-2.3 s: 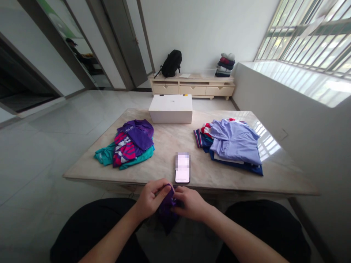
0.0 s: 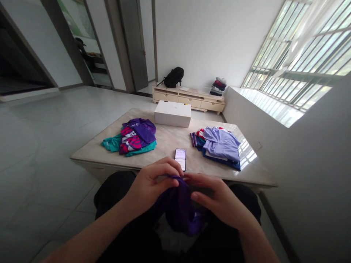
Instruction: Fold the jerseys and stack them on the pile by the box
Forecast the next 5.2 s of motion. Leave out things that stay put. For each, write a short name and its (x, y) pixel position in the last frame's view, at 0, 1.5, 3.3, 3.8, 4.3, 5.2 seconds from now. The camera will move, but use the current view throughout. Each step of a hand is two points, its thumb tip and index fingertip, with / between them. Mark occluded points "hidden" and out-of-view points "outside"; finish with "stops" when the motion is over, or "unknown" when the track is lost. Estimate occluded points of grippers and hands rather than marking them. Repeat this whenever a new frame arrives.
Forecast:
purple jersey with pink striped sleeve: (180, 206) (179, 190) (197, 121) (252, 25) (228, 160) (226, 166)
left hand: (182, 179)/(178, 183) (153, 164)/(159, 163) (122, 51)/(123, 63) outside (189, 175)/(198, 170) (190, 179)/(187, 186)
right hand: (193, 197)/(186, 180) (208, 175)/(209, 169) (295, 35)/(282, 60) unknown

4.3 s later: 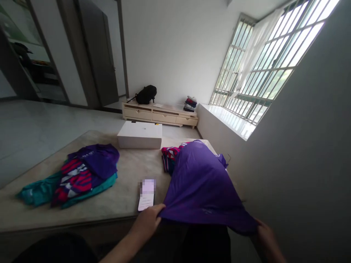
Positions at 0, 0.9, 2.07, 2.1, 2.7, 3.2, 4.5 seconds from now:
purple jersey with pink striped sleeve: (200, 186) (198, 195) (186, 183) (186, 183) (187, 184) (185, 184) (142, 134)
left hand: (157, 219)/(168, 207) (156, 227)/(154, 237) (159, 237)/(163, 231) (159, 237)/(163, 230) (158, 242)/(162, 241) (162, 241)/(161, 246) unknown
right hand: (253, 224)/(251, 217) (265, 237)/(261, 231) (170, 236)/(163, 229) (169, 237)/(162, 229) (166, 238)/(161, 236) (169, 241)/(156, 233) (257, 23)/(229, 55)

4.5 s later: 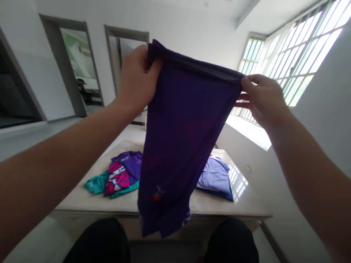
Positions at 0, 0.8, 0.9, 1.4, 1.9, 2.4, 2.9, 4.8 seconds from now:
purple jersey with pink striped sleeve: (181, 139) (194, 135) (195, 130) (205, 161) (236, 93) (217, 174) (216, 175) (216, 181)
right hand: (253, 72)/(238, 84) (264, 88)/(253, 95) (276, 88)/(265, 100) (244, 97)/(245, 100) (279, 54)/(278, 55) (255, 200)/(252, 204) (238, 164)/(237, 167) (206, 173)/(206, 176)

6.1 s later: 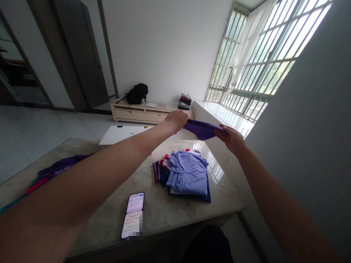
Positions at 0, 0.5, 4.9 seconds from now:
purple jersey with pink striped sleeve: (202, 129) (188, 174) (179, 202)
left hand: (187, 121)/(185, 121) (181, 192)/(180, 186) unknown
right hand: (223, 128)/(220, 125) (201, 189)/(200, 188) unknown

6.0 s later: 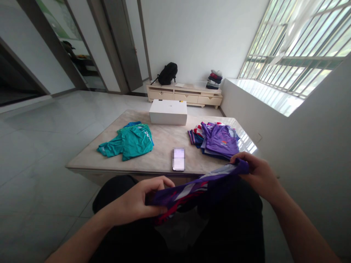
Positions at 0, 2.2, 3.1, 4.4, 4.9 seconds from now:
purple jersey with pink striped sleeve: (195, 191) (196, 233) (189, 164) (176, 194) (181, 173)
left hand: (169, 211)/(159, 204) outside (154, 121)/(155, 119) (146, 152)/(143, 152) (148, 146)/(144, 148)
right hand: (234, 170)/(232, 164) (264, 225)/(258, 222) (240, 119)/(239, 119) (216, 161)/(216, 163) (220, 157)/(212, 157)

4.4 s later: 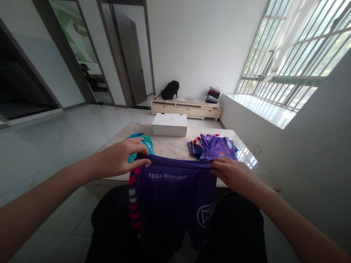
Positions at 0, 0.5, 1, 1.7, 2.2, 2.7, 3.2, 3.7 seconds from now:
purple jersey with pink striped sleeve: (174, 201) (179, 181) (180, 188) (186, 188) (193, 203) (224, 114) (229, 129) (225, 163)
left hand: (149, 160)/(146, 161) (151, 155)/(147, 157) (150, 157)/(148, 161) (159, 156)/(157, 151) (143, 178)/(149, 172) (208, 21)/(199, 40) (209, 130)/(208, 133) (201, 183)/(202, 187)
right hand: (212, 170)/(213, 172) (215, 165)/(208, 166) (214, 166)/(216, 168) (224, 161)/(222, 159) (245, 191)/(238, 182) (294, 32)/(284, 41) (279, 142)/(273, 139) (263, 201)/(259, 198)

